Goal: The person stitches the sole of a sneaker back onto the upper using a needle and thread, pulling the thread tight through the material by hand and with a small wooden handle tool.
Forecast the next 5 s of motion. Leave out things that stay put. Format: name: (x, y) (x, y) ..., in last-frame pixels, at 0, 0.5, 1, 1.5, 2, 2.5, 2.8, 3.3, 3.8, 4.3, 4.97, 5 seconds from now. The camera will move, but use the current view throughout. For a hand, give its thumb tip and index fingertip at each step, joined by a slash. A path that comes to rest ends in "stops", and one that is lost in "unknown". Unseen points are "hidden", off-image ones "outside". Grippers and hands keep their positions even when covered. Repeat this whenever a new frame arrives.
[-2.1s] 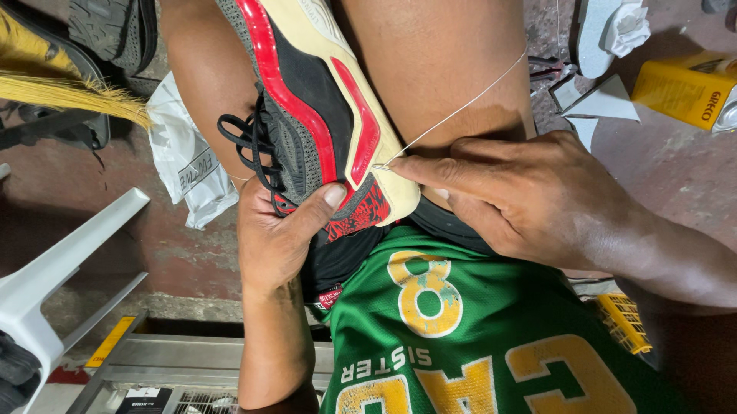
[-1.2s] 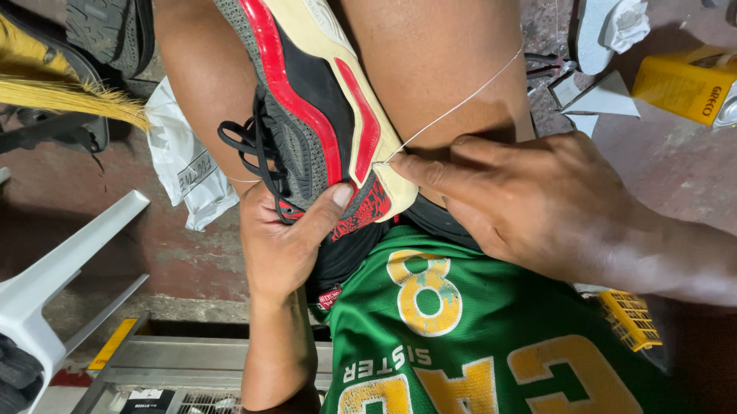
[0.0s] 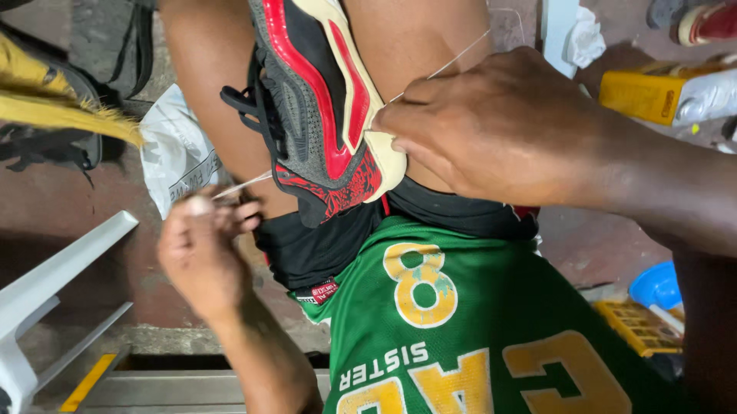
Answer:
grey, red and cream sneaker: (322, 98) (312, 98) (318, 98) (324, 99) (320, 99) (309, 95) (309, 88) (304, 79) (318, 82) (307, 89) (299, 87) (297, 85)
wooden-handled stitching awl: (386, 131) (397, 131) (387, 129) (385, 132) (391, 122) (397, 113) (413, 106) (405, 128) (445, 148) (399, 164) (552, 100) (556, 98)
white thread: (244, 185) (432, 71) (440, 67) (455, 64) (447, 58) (384, 104) (408, 90) (408, 84) (384, 129) (379, 171) (427, 76) (427, 71)
left hand: (201, 200)/(212, 190) (298, 186)/(292, 183) (288, 162)/(298, 146) (328, 167)/(330, 154) (328, 168)/(331, 156) (320, 162)/(326, 150) (263, 163)/(259, 148) (381, 136)/(375, 112) (339, 155)/(326, 125) (400, 176)/(344, 71) (393, 166)/(312, 65) (392, 164)/(310, 65)
right hand: (403, 149)/(391, 127) (397, 151)/(407, 128) (408, 149)/(401, 128) (426, 151)/(401, 132) (404, 151)/(397, 128) (383, 136)/(447, 102) (436, 112)/(472, 79) (412, 145)/(456, 115) (413, 142)/(428, 120) (379, 162)/(379, 143) (556, 80)/(537, 40) (562, 85)/(547, 36)

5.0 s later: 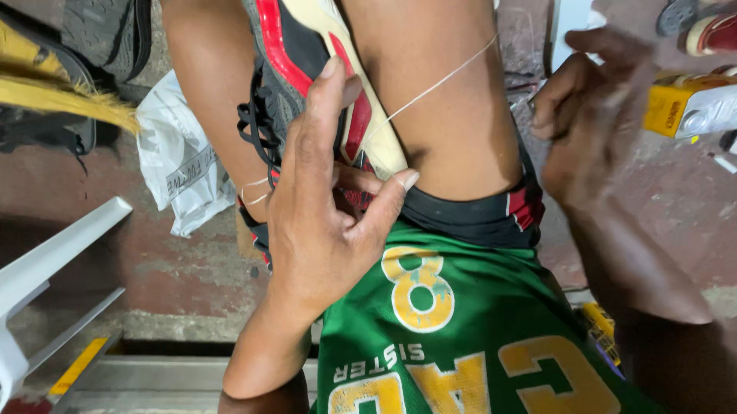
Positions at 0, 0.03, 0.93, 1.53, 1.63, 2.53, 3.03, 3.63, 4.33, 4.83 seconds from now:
grey, red and cream sneaker: (311, 94) (308, 93) (326, 101) (315, 105) (314, 106) (324, 104) (322, 108) (319, 104) (314, 93) (321, 101)
wooden-handled stitching awl: (564, 117) (568, 116) (456, 154) (391, 157) (394, 154) (408, 151) (466, 136) (421, 109) (447, 95) (429, 155)
white thread: (438, 84) (437, 79) (416, 144) (259, 187) (260, 188) (466, 72) (411, 145) (468, 54) (414, 91) (400, 95)
left hand: (402, 177)/(326, 74) (400, 176)/(324, 73) (254, 180)/(246, 173) (210, 185)/(204, 215) (228, 184)/(219, 191) (292, 203)/(286, 176) (298, 178)/(270, 213) (312, 175)/(310, 158) (299, 209)/(291, 149) (325, 169)/(320, 142)
right hand: (570, 97)/(552, 55) (576, 104)/(563, 52) (438, 194)/(429, 112) (350, 202)/(358, 115) (351, 202)/(358, 103) (411, 173)/(418, 147) (434, 148)/(450, 140) (393, 132)/(404, 141) (439, 65)/(427, 97) (446, 164)/(417, 136)

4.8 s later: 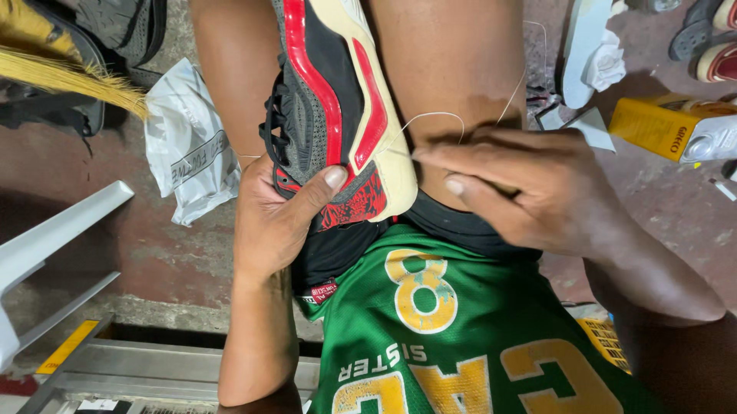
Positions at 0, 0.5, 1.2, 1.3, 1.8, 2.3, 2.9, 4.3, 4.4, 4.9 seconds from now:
grey, red and cream sneaker: (339, 106) (335, 106) (329, 98) (330, 95) (327, 92) (338, 109) (345, 100) (344, 108) stops
wooden-handled stitching awl: (443, 167) (422, 164) (385, 147) (381, 145) (405, 136) (427, 128) (443, 122) (392, 144) (393, 145) hidden
white thread: (438, 114) (438, 114) (438, 114) (438, 114) (438, 114) (248, 193) (256, 221) (244, 160) stops
left hand: (339, 174)/(335, 147) (337, 177)/(330, 153) (345, 172)/(336, 158) (346, 168)/(336, 160) (345, 158)/(334, 155) (183, 218)/(201, 229) (250, 236)/(258, 229) (357, 171)/(361, 159) (356, 173)/(360, 161) (352, 177)/(358, 168)
right hand: (459, 176)/(433, 148) (444, 176)/(408, 152) (432, 173)/(404, 152) (434, 170)/(393, 145) (404, 153)/(404, 149) (427, 139)/(414, 126) (445, 130)/(429, 109) (441, 160)/(419, 146) (444, 162)/(417, 146) (413, 173)/(423, 160)

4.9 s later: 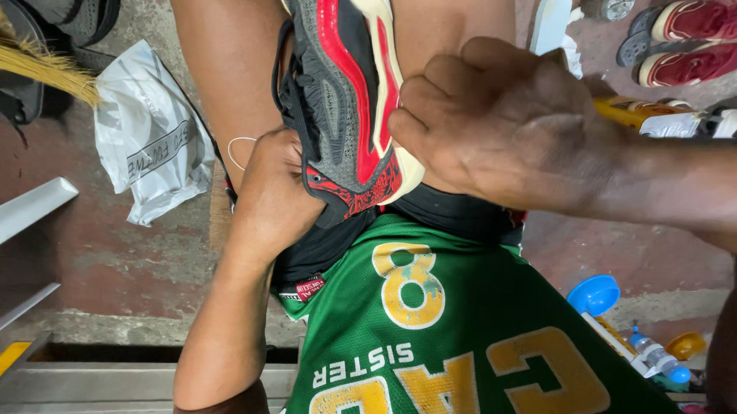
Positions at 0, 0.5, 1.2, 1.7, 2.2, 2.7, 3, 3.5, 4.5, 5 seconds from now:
grey, red and cream sneaker: (349, 98) (344, 91) (350, 90) (353, 86) (370, 92) (371, 88) (371, 92) (367, 87) stops
wooden-handled stitching awl: hidden hidden (432, 138) (437, 156) (464, 158) (486, 144) (456, 156) (468, 158) (512, 175) (549, 163)
white thread: (236, 144) (230, 144) (418, 116) (425, 110) (452, 147) (448, 144) (417, 156) (414, 156) (433, 173) (469, 66)
left hand: (354, 168)/(360, 159) (355, 162)/(362, 151) (285, 194)/(265, 172) (392, 156)/(385, 142) (417, 190)/(413, 151) (412, 160)/(406, 145) (390, 155)/(383, 154) (389, 158)/(387, 143) (418, 193)/(401, 92) (444, 215)/(401, 77)
right hand: (425, 166)/(436, 153) (437, 119)/(464, 78) (449, 144)/(494, 109) (433, 184)/(467, 136) (458, 180)/(489, 145) (468, 165)/(495, 133) (435, 152)/(437, 118) (414, 158)/(419, 140) (460, 184)/(464, 171) (503, 102)/(515, 81)

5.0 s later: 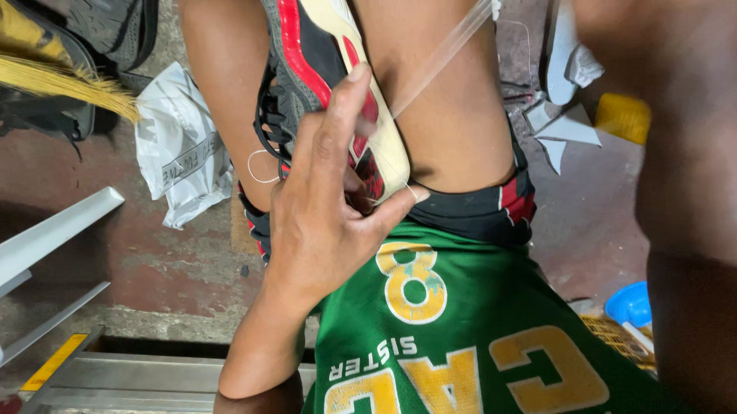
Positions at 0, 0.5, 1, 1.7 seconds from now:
wooden-handled stitching awl: (523, 144) (560, 130) (474, 142) (399, 138)
white thread: (443, 58) (437, 62) (416, 134) (260, 189)
left hand: (419, 200)/(352, 69) (412, 184)/(326, 61) (251, 182)/(259, 178) (207, 196)/(206, 235)
right hand: (479, 89)/(489, 67) (549, 106)/(534, 75) (439, 176)/(439, 94) (347, 188)/(361, 92)

